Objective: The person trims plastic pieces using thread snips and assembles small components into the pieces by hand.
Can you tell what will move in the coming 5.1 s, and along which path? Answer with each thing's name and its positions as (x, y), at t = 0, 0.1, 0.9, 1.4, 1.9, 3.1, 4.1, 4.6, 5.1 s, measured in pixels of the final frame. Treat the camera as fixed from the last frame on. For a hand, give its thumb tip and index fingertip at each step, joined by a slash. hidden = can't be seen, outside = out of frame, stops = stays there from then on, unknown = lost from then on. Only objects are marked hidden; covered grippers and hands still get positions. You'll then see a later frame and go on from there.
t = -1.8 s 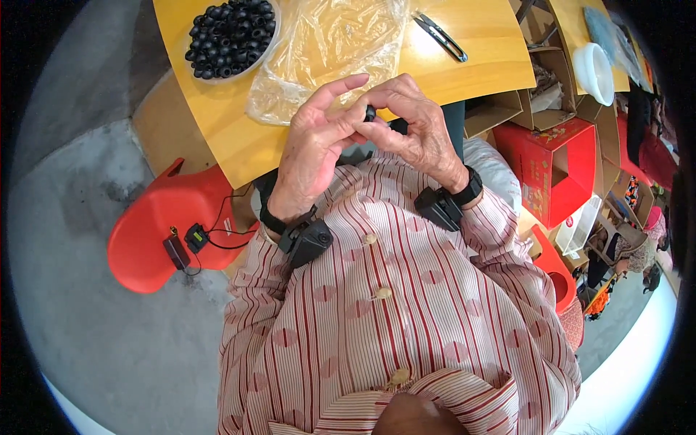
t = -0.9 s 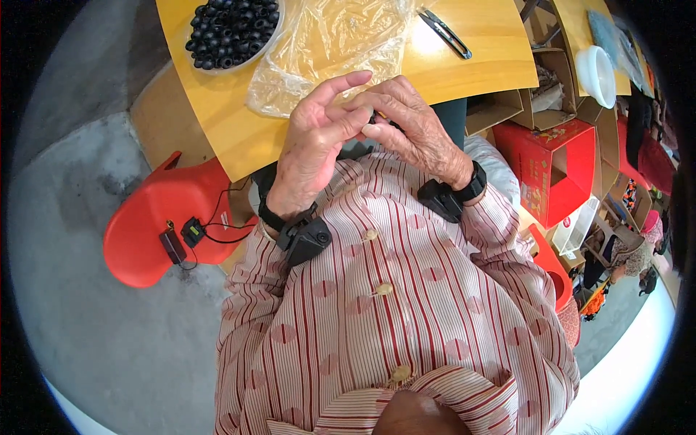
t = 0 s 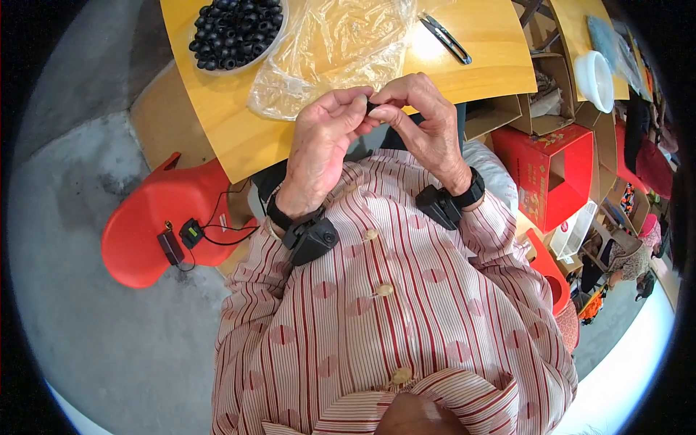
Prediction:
small black plastic cord lock: (371, 107) (372, 105) (382, 113) (384, 119) (378, 121) (376, 89) hidden hidden hidden
left hand: (359, 100)/(369, 91) (361, 100)/(371, 95) (369, 111)/(377, 102) (376, 121)/(379, 112) (381, 130)/(382, 117) (373, 93)/(376, 85) (383, 117)/(371, 81) (378, 106)/(372, 77) (378, 103)/(372, 75)
right hand: (373, 116)/(378, 99) (376, 110)/(381, 98) (394, 106)/(395, 99) (395, 116)/(398, 105) (396, 122)/(398, 113) (385, 67)/(392, 62) (323, 54)/(327, 54) (335, 42)/(334, 52) (349, 39)/(353, 49)

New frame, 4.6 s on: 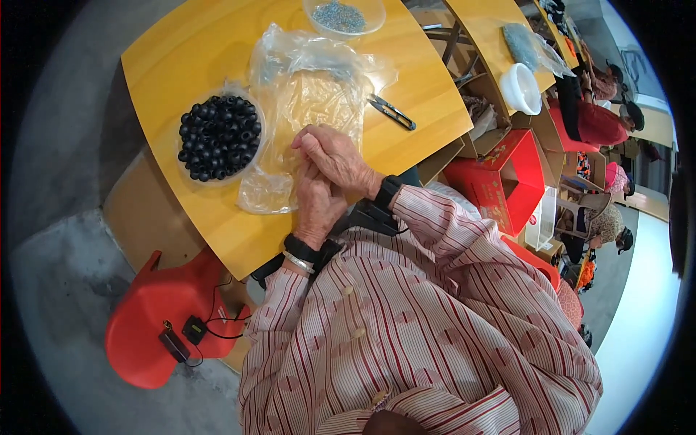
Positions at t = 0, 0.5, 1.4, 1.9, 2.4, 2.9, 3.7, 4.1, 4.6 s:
left hand: (345, 186)/(335, 161) (345, 183)/(335, 161) (321, 185)/(325, 177) (322, 186)/(328, 176) (325, 185)/(327, 181) (330, 177)/(330, 171) (330, 179)/(334, 167) (333, 178)/(335, 172) (328, 180)/(331, 176)
right hand: (303, 140)/(300, 147) (311, 133)/(314, 140) (312, 129)/(318, 136) (311, 132)/(320, 136) (314, 131)/(321, 134) (318, 119)/(321, 129) (324, 117)/(333, 122) (326, 117)/(333, 127) (321, 122)/(331, 129)

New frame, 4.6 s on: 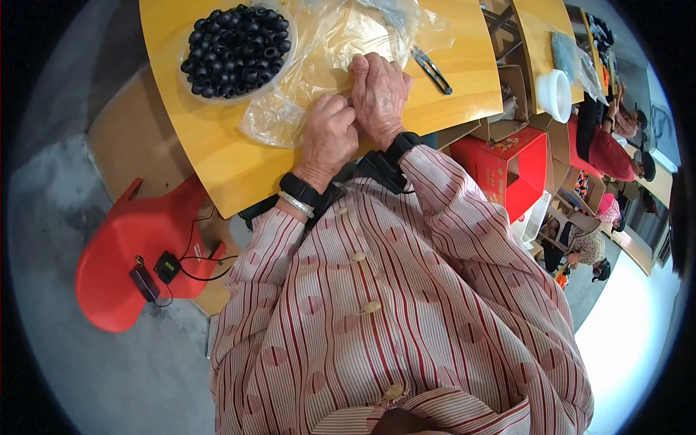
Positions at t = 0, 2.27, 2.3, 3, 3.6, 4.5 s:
left hand: (348, 123)/(352, 120) (380, 149)/(383, 146) (379, 148)/(383, 146) (369, 154)/(372, 148) (385, 160)/(393, 145) (384, 153)/(389, 144)
right hand: (356, 61)/(362, 71) (409, 119)/(398, 124) (408, 119)/(396, 125) (390, 129)/(388, 134) (385, 132)/(383, 139) (380, 131)/(382, 136)

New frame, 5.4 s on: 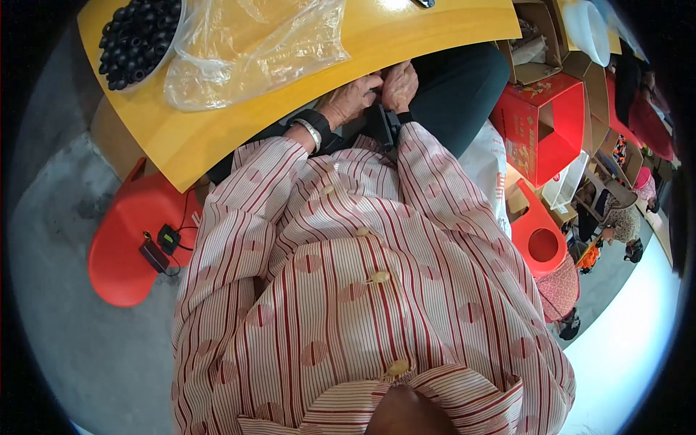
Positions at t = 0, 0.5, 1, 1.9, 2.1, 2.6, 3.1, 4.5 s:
right hand: (411, 52)/(390, 66) (412, 53)/(388, 69) (451, 62)/(413, 64) (378, 59)/(384, 56) (375, 57)/(381, 57) (396, 54)/(389, 55) (423, 51)/(393, 51) (396, 62)/(387, 76)

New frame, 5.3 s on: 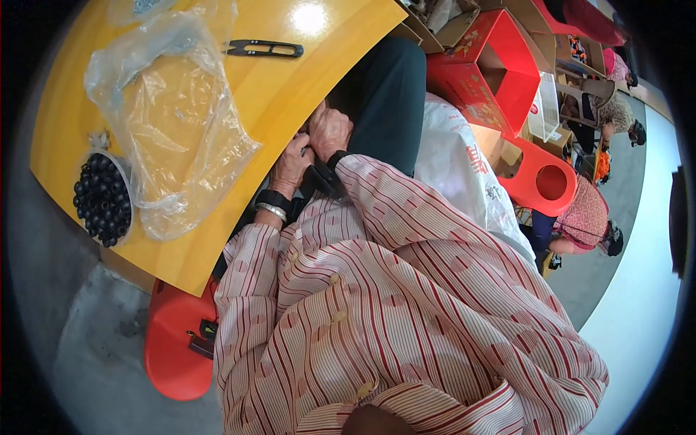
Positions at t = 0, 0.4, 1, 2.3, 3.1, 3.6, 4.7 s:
small black plastic cord lock: hidden hidden hidden (329, 140) (278, 175) (262, 184) (240, 183)
left hand: (311, 148)/(307, 142) (308, 136)/(298, 124) (322, 138)/(313, 128) (335, 148)/(327, 138) (267, 192)/(276, 188) (230, 193)/(251, 189) (243, 199)/(237, 186)
right hand: (315, 113)/(322, 103) (314, 113)/(313, 98) (303, 116)/(311, 120) (329, 87)/(316, 106) (283, 190)/(273, 160) (258, 204)/(252, 178) (265, 76)/(262, 61)

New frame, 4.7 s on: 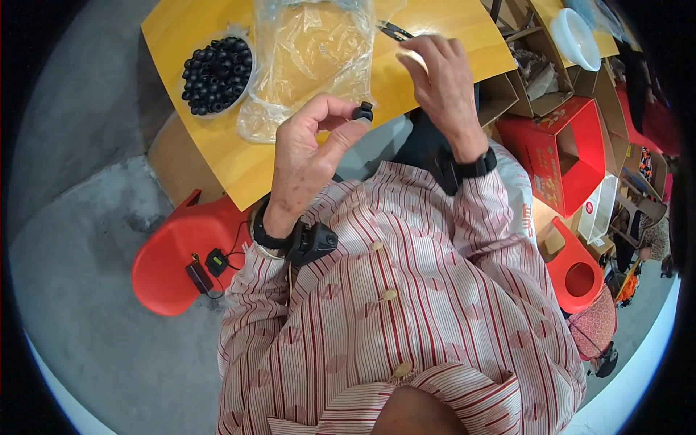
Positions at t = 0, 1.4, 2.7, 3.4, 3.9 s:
small black plastic cord lock: (363, 113) (329, 92) (330, 85) (337, 95) (353, 106)
black thread snips: (405, 38) (377, 113) (393, 105) (395, 43) (395, 42)
left hand: (360, 125)/(358, 116) (330, 104)/(318, 93) (329, 94)/(327, 90) (335, 106)/(337, 105) (346, 114)/(348, 113)
right hand: (406, 59)/(408, 47) (382, 105)/(397, 138) (396, 97)/(404, 129) (392, 55)/(405, 37) (355, 125)/(361, 92)

